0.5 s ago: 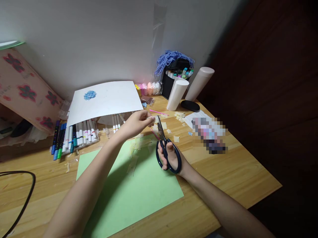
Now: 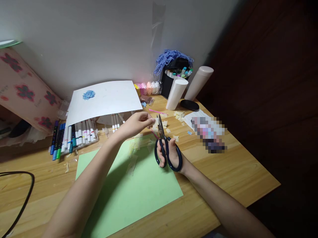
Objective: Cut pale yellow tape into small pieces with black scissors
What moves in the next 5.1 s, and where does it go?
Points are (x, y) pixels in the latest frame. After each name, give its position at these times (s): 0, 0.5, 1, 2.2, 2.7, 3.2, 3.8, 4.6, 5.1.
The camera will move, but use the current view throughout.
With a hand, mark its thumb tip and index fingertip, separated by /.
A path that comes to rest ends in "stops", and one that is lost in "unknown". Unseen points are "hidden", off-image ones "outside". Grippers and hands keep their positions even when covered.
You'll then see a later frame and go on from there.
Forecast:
black scissors: (164, 143) (162, 146) (163, 145) (166, 142) (166, 140) (168, 137) (168, 136) (179, 133) (173, 135)
small pale yellow tape piece: (156, 122) (156, 120) (156, 120) (156, 119) (147, 120) (146, 121) (146, 121) hidden hidden
long pale yellow tape strip: (135, 143) (135, 143) (135, 143) (135, 143) (135, 143) (135, 143) (136, 142) (143, 139) (144, 138)
left hand: (158, 120)/(153, 126) (162, 118)/(152, 121) (164, 119)/(154, 122) (159, 117)/(153, 121) (143, 124)/(145, 123) (138, 135)/(139, 135) (143, 140)/(143, 136) (152, 140)/(150, 137) (155, 137)/(149, 140)
right hand: (175, 138)/(159, 149) (174, 142)/(155, 153) (166, 143)/(157, 151) (176, 131)/(160, 146) (177, 124)/(161, 141) (177, 122)/(164, 142) (177, 122)/(164, 142) (157, 138)/(166, 135) (155, 142)/(163, 136)

